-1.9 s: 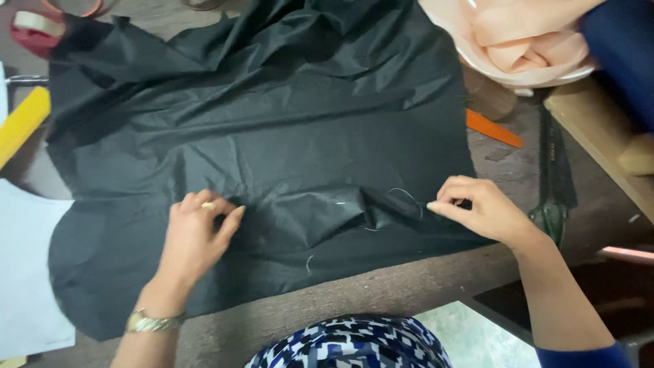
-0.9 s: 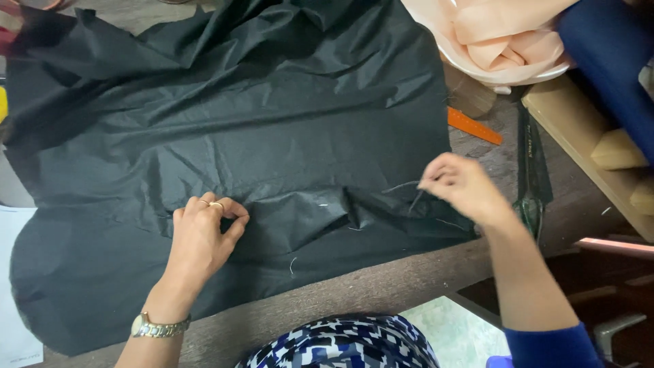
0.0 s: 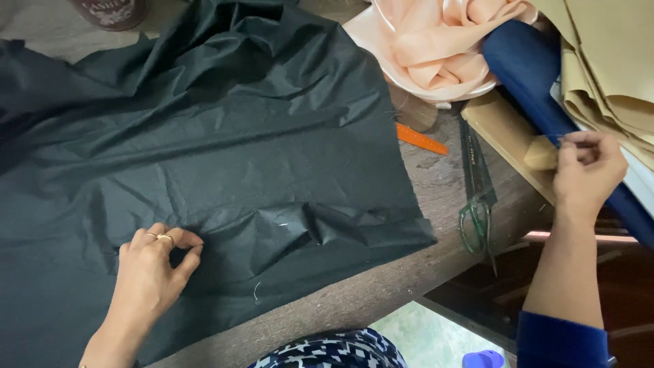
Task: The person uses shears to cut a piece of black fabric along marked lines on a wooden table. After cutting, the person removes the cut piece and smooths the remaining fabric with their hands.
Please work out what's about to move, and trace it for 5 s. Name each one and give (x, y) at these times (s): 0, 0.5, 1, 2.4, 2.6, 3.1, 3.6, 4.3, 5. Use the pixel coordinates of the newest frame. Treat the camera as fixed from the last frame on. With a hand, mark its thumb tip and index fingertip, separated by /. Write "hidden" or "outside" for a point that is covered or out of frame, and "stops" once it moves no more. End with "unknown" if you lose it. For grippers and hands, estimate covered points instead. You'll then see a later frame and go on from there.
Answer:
long white thread: (548, 137) (488, 167) (437, 192) (476, 177) (468, 184) stops
left hand: (195, 254)/(199, 250) (192, 254)/(197, 250) (194, 253)/(199, 249) (192, 255)/(198, 252) (199, 254)/(204, 248) (206, 267)/(214, 262) (216, 269)/(219, 267) (206, 252)/(203, 249) (200, 249)/(202, 245)

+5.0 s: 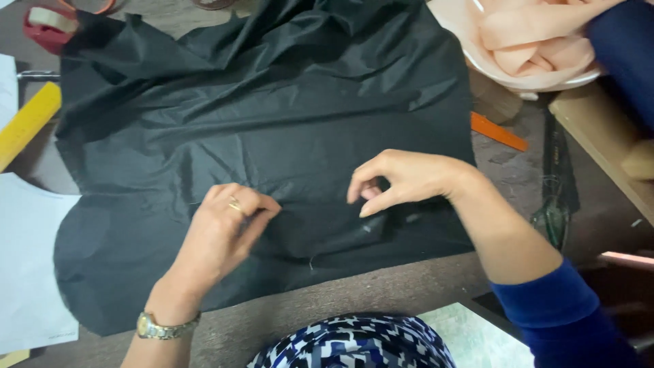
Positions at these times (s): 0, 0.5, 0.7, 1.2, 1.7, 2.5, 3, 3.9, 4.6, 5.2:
black fabric: (268, 158) (268, 164) (271, 163) (264, 166) (279, 166) (298, 161) (288, 163) (284, 157) stops
left hand: (272, 216)/(274, 213) (293, 235)/(298, 237) (300, 240)/(302, 243) (263, 225)/(270, 222) (254, 202)/(275, 201) (250, 161)/(267, 152) (239, 155)/(256, 144) (237, 150)/(254, 142) (239, 148)/(257, 140) (230, 143)/(246, 136)
right hand: (363, 215)/(353, 206) (388, 206)/(385, 205) (340, 236)/(320, 213) (389, 235)/(368, 218) (474, 206)/(475, 205) (501, 114)/(506, 119) (473, 115)/(471, 115) (478, 104)/(478, 111) (466, 92)/(466, 107) (449, 93)/(446, 103)

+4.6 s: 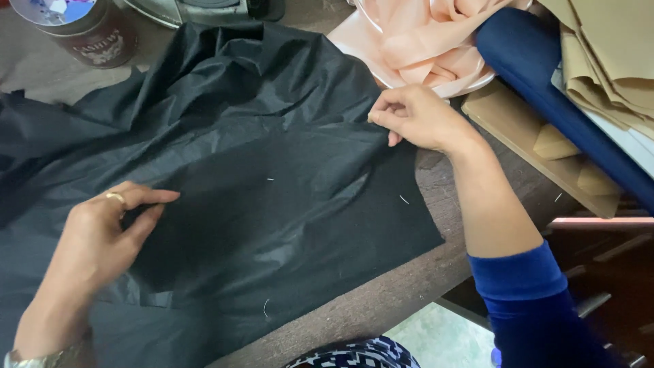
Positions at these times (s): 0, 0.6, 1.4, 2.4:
right hand: (371, 116)/(376, 129) (361, 115)/(362, 124) (414, 105)/(408, 114) (372, 79)/(379, 81)

